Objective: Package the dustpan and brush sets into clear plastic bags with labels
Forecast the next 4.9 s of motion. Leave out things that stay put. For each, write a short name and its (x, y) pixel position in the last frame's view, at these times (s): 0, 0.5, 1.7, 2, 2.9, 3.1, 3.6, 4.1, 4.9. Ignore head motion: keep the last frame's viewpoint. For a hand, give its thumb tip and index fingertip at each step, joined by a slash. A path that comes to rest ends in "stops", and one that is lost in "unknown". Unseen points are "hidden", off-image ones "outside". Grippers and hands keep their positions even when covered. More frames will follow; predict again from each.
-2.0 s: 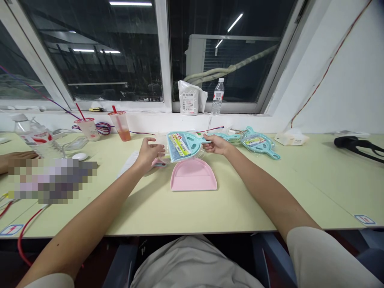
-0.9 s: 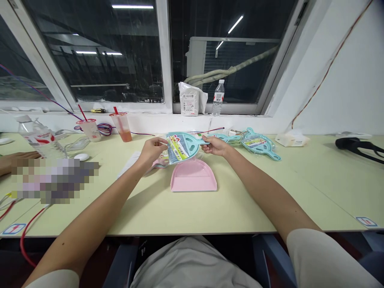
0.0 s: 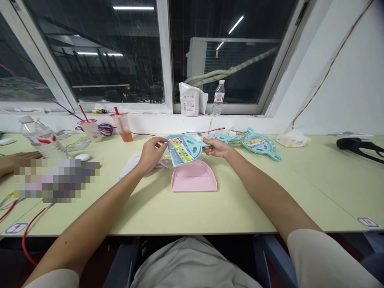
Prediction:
bagged teal dustpan and brush set: (185, 149) (185, 155) (186, 155) (186, 149) (200, 179) (201, 184) (203, 179) (207, 176) (203, 180)
left hand: (166, 144)/(169, 142) (163, 144)/(168, 140) (169, 142)/(166, 139) (164, 140)/(165, 139) (183, 156)/(183, 153) (187, 158)/(186, 156) (183, 152)/(185, 149) (185, 154)/(190, 154) (189, 162)/(188, 160)
right hand: (201, 139)/(205, 143) (200, 142)/(204, 146) (200, 141)/(205, 146) (203, 139)/(207, 143) (214, 150)/(213, 148) (209, 158)/(206, 151) (211, 157)/(210, 153) (215, 156)/(215, 153) (207, 163)/(201, 160)

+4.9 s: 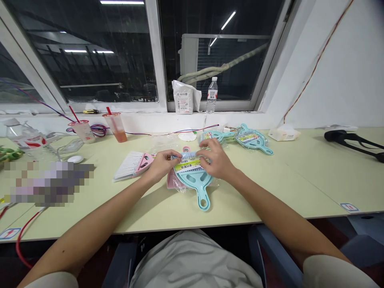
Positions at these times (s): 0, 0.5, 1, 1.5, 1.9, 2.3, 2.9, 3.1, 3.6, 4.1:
bagged teal dustpan and brush set: (194, 175) (195, 170) (200, 158) (193, 140) (224, 153) (225, 161) stops
pink brush with white bristles: (136, 164) (136, 164) (136, 164) (136, 164) (136, 164) (136, 164) (127, 161) (127, 152) (193, 168) (190, 167)
left hand: (183, 160)/(183, 158) (182, 157)/(182, 156) (175, 147)/(178, 150) (174, 148)/(174, 143) (167, 154)/(172, 154) (161, 160)/(161, 160) (156, 159)/(159, 160) (157, 153)/(161, 151) (191, 149)/(190, 148) (186, 156)/(180, 156)
right hand: (201, 159)/(195, 157) (200, 154)/(198, 158) (216, 140)/(215, 142) (210, 152)/(209, 146) (241, 155)/(235, 152) (242, 160)/(237, 157) (238, 149)/(232, 143) (220, 149)/(216, 145) (200, 154)/(198, 155) (195, 160)/(195, 158)

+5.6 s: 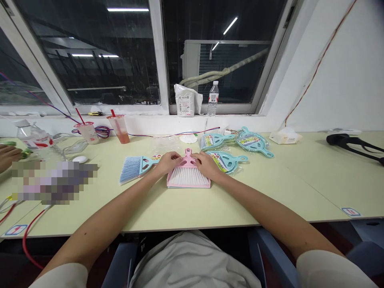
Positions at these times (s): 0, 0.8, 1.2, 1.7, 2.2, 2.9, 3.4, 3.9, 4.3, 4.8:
pink dustpan: (188, 178) (191, 178) (190, 177) (194, 175) (193, 179) (204, 162) (204, 163) (204, 163) (204, 164) (203, 160)
pink brush with white bristles: (188, 170) (189, 171) (189, 170) (194, 166) (193, 171) (205, 158) (205, 159) (205, 158) (205, 159) (204, 155)
yellow printed label: (157, 157) (157, 157) (157, 157) (157, 157) (157, 157) (170, 157) (177, 158) (175, 157) (172, 156) (186, 144)
left hand: (183, 159)/(182, 160) (186, 161)/(181, 161) (184, 157)/(184, 160) (189, 152)/(187, 153) (190, 150)/(186, 154) (175, 160)/(173, 163) (178, 159)/(174, 160) (173, 154)/(173, 157) (170, 149)/(171, 151) (193, 156)/(194, 156)
right hand: (196, 160)/(189, 156) (195, 162)/(187, 160) (193, 158)/(193, 156) (195, 152)/(201, 157) (195, 156)/(204, 162) (210, 150)/(209, 150) (209, 151)/(208, 152) stops

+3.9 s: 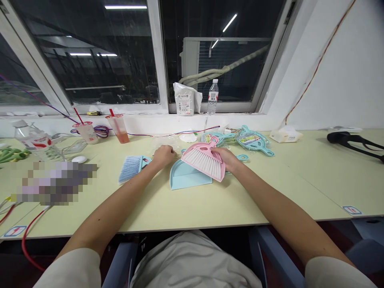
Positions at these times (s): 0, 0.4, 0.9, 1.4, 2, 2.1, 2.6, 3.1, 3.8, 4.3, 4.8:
pink dustpan: (204, 162) (204, 163) (203, 160) (201, 158) (196, 156) (193, 153) (175, 141) (161, 134) (160, 136) (158, 137) (156, 136)
pink brush with white bristles: (205, 158) (205, 158) (204, 155) (203, 154) (200, 152) (196, 150) (178, 139) (164, 132) (164, 134) (161, 135) (159, 134)
yellow printed label: (175, 156) (172, 156) (186, 143) (196, 159) (193, 155) (189, 152) (171, 139) (157, 133) (157, 136) (154, 137) (153, 135)
clear plastic bag: hidden hidden hidden hidden hidden hidden hidden (175, 145) (176, 145) (179, 144) (181, 136)
left hand: (173, 154)/(173, 156) (170, 148)/(171, 151) (193, 155)/(194, 155) (195, 162)/(193, 154) (177, 146)/(178, 144) (176, 147)/(181, 148) (161, 141)/(164, 137) (147, 137)/(146, 133) (148, 139)/(147, 134) (146, 140)/(145, 135) (144, 139)/(143, 134)
right hand: (209, 150)/(208, 150) (210, 150)/(208, 151) (208, 152)/(206, 149) (207, 153)/(205, 150) (205, 152)/(202, 148) (202, 150)/(200, 145) (190, 130)/(185, 134) (182, 142)/(184, 138) (182, 139)/(184, 137) (186, 138)/(187, 137) (188, 131)/(190, 129)

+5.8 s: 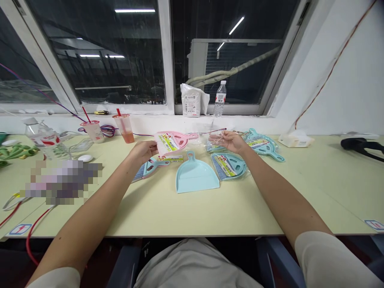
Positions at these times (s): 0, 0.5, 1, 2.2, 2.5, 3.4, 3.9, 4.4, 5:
pink dustpan: (172, 143) (178, 148) (177, 145) (186, 146) (189, 147) (187, 144) (184, 147) (187, 161) (197, 171)
pink brush with white bristles: (175, 142) (181, 146) (181, 143) (190, 146) (193, 146) (190, 145) (187, 149) (187, 165) (198, 174)
yellow printed label: (169, 142) (174, 148) (173, 145) (181, 146) (186, 148) (181, 141) (179, 144) (184, 153) (194, 165)
clear plastic bag: (208, 138) (203, 143) (200, 141) (195, 146) (193, 148) (187, 145) (184, 148) (187, 158) (196, 167)
left hand: (158, 144)/(160, 140) (164, 146)/(166, 143) (163, 144)/(166, 142) (171, 147)/(175, 143) (170, 148)/(170, 145) (171, 141)/(170, 143) (170, 144)/(169, 142) (171, 149)/(167, 144) (179, 159)/(181, 158)
right hand: (221, 137)/(224, 136) (220, 136)/(212, 134) (217, 147)/(208, 136) (207, 136)/(200, 140) (210, 140)/(211, 143) (200, 157)/(201, 155) (195, 163)/(196, 161) (212, 145)/(211, 142) (211, 158)/(209, 156)

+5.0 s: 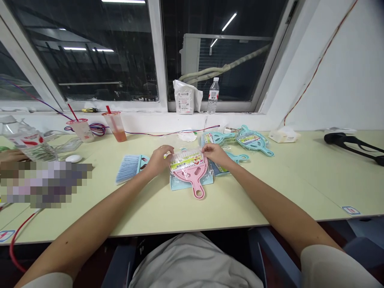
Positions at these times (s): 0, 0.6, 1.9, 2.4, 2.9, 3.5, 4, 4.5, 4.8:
pink dustpan: (190, 168) (191, 174) (189, 172) (191, 175) (191, 173) (191, 171) (191, 171) (210, 152) (226, 159)
pink brush with white bristles: (191, 171) (193, 176) (191, 175) (193, 177) (193, 176) (193, 174) (193, 174) (213, 154) (229, 157)
yellow printed label: (187, 162) (188, 167) (185, 166) (182, 169) (187, 166) (187, 166) (188, 167) (206, 151) (224, 159)
clear plastic bag: (190, 165) (191, 172) (188, 171) (190, 174) (190, 172) (190, 170) (190, 171) (209, 152) (226, 159)
left hand: (173, 157)/(175, 156) (180, 164)/(180, 167) (171, 163)/(177, 166) (170, 165)/(182, 167) (170, 165)/(184, 167) (168, 167)/(172, 172) (161, 159)/(170, 160) (154, 149)/(161, 150) (156, 151)/(162, 153)
right hand: (204, 155)/(202, 153) (201, 158)/(195, 159) (197, 157)/(195, 157) (190, 163)/(185, 165) (201, 156)/(199, 157) (200, 152)/(202, 151) (198, 193)/(201, 192) (229, 165)/(231, 165) (244, 157)/(241, 156)

